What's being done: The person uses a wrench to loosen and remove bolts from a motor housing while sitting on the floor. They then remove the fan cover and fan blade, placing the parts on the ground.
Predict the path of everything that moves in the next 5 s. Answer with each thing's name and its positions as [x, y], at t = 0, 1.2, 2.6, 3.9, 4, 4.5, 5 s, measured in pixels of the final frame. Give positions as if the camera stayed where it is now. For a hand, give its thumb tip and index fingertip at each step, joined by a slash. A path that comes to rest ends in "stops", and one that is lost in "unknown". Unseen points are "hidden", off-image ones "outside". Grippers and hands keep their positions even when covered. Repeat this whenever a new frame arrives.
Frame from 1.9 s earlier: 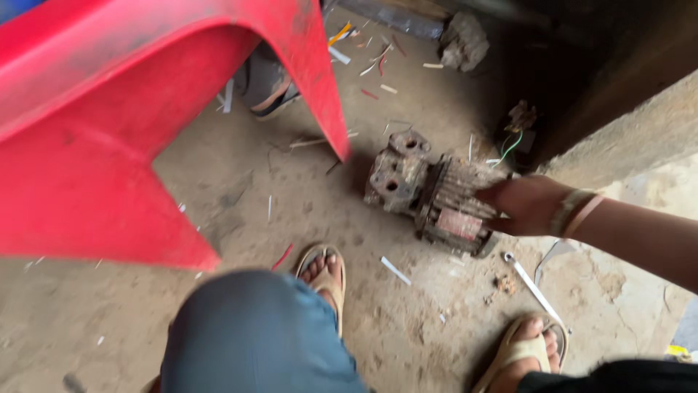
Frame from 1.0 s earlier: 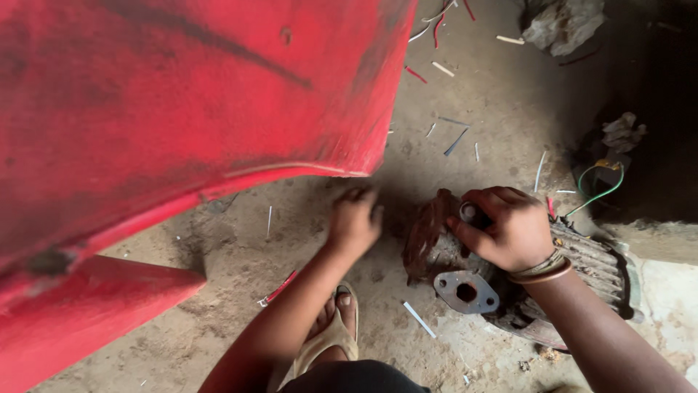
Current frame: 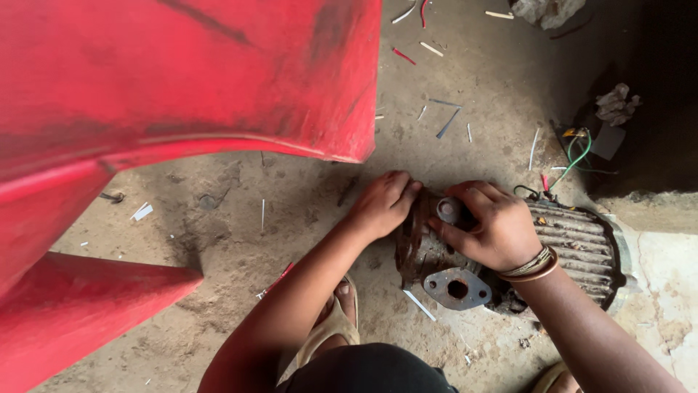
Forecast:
rusty electric pump motor: [510, 251] [498, 249] [498, 249] [495, 254] [495, 250] stops
silver ring wrench: [588, 339] [588, 339] [588, 339] [385, 243] [387, 235] [400, 152] [427, 158]
left hand: [413, 190]/[409, 188] [383, 185]/[387, 183] [393, 185]/[393, 183] [388, 229]/[379, 223] [386, 250]/[378, 233] [428, 169]/[413, 103] [384, 179]/[387, 174]
right hand: [437, 226]/[452, 193] outside [426, 304]/[427, 290] [520, 229]/[534, 200] stops

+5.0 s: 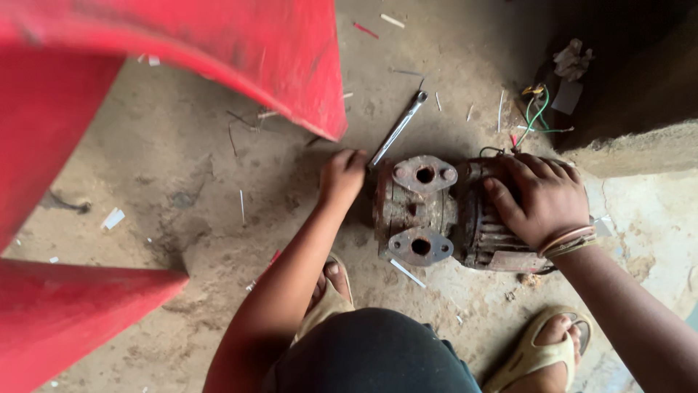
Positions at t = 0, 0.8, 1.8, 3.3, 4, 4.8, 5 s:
rusty electric pump motor: [471, 212] [475, 214] [477, 214] [495, 218] stops
silver ring wrench: [397, 129] [397, 129] [397, 129] [370, 199] [382, 199] [397, 195] [397, 187]
left hand: [362, 158]/[364, 154] [382, 157]/[379, 158] [385, 139]/[374, 150] [372, 207]/[371, 189] [378, 224]/[379, 191] [391, 221]/[390, 179] [393, 194]/[407, 181]
right hand: [494, 186]/[506, 159] [493, 186]/[507, 158] [499, 190]/[512, 162] [531, 203]/[541, 172] stops

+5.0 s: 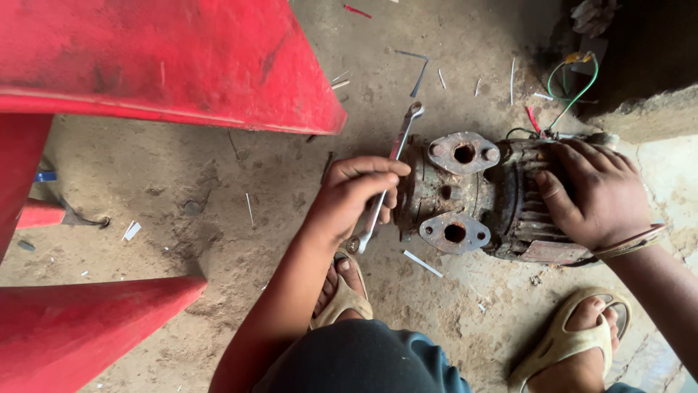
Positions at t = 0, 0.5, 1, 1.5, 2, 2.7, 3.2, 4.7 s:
silver ring wrench: [388, 177] [367, 160] [371, 181] [387, 201] [388, 203] [390, 195] [392, 100] [355, 105]
left hand: [391, 182]/[406, 167] [373, 157]/[361, 158] [379, 178]/[384, 158] [401, 180]/[400, 157] [396, 189]/[395, 156] [402, 167]/[409, 165] [412, 95]/[403, 96] [414, 127]/[402, 135]

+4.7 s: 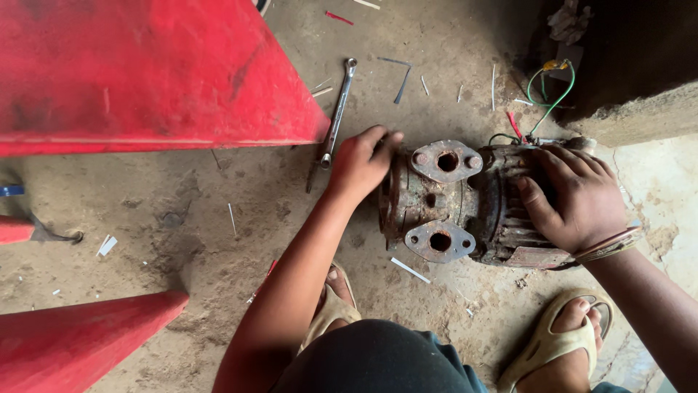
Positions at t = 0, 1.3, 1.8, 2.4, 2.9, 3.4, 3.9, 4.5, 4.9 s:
silver ring wrench: [338, 112] [338, 112] [335, 112] [360, 145] [367, 174] [351, 211] [372, 196] [374, 205] [387, 79]
left hand: [398, 135]/[386, 143] [388, 130]/[376, 147] [332, 138]/[328, 134] [366, 157]/[369, 143] [364, 175]/[373, 160] [375, 170]/[364, 177] [385, 161]/[375, 181] [389, 159]/[383, 155] [373, 90]/[389, 106]

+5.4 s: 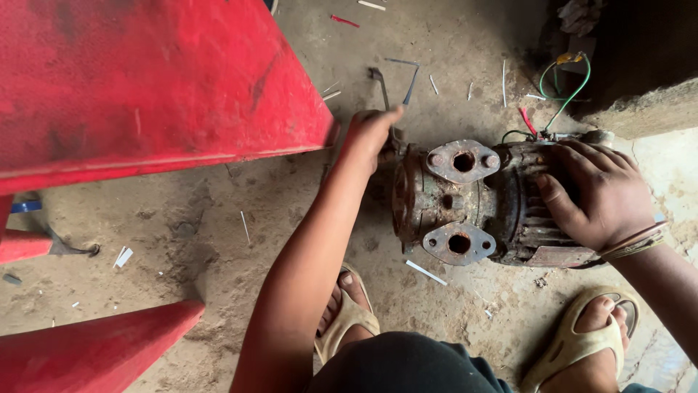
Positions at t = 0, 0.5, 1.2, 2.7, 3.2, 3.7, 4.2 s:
silver ring wrench: [387, 109] [385, 71] [376, 174] [371, 124] [371, 124] [371, 124] [361, 121]
left hand: [398, 113]/[394, 126] [389, 102]/[386, 90] [405, 158]/[388, 156] [407, 141]/[400, 146] [405, 133]/[398, 147] [362, 152]/[360, 153] [375, 135]/[367, 128]

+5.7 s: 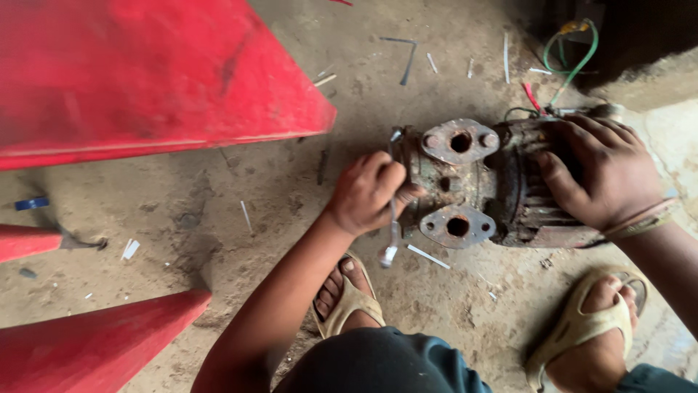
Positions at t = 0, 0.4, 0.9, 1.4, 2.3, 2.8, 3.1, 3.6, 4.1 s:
silver ring wrench: [393, 199] [397, 197] [407, 113] [365, 155] [397, 200] [379, 162] [387, 182] [392, 175] [380, 100]
left hand: [422, 192]/[394, 180] [425, 193]/[393, 179] [419, 97]/[395, 110] [379, 120]/[371, 134] [426, 185]/[400, 172] [414, 129]/[394, 144] [414, 153]/[392, 161] [415, 134]/[400, 146] [398, 94]/[390, 108]

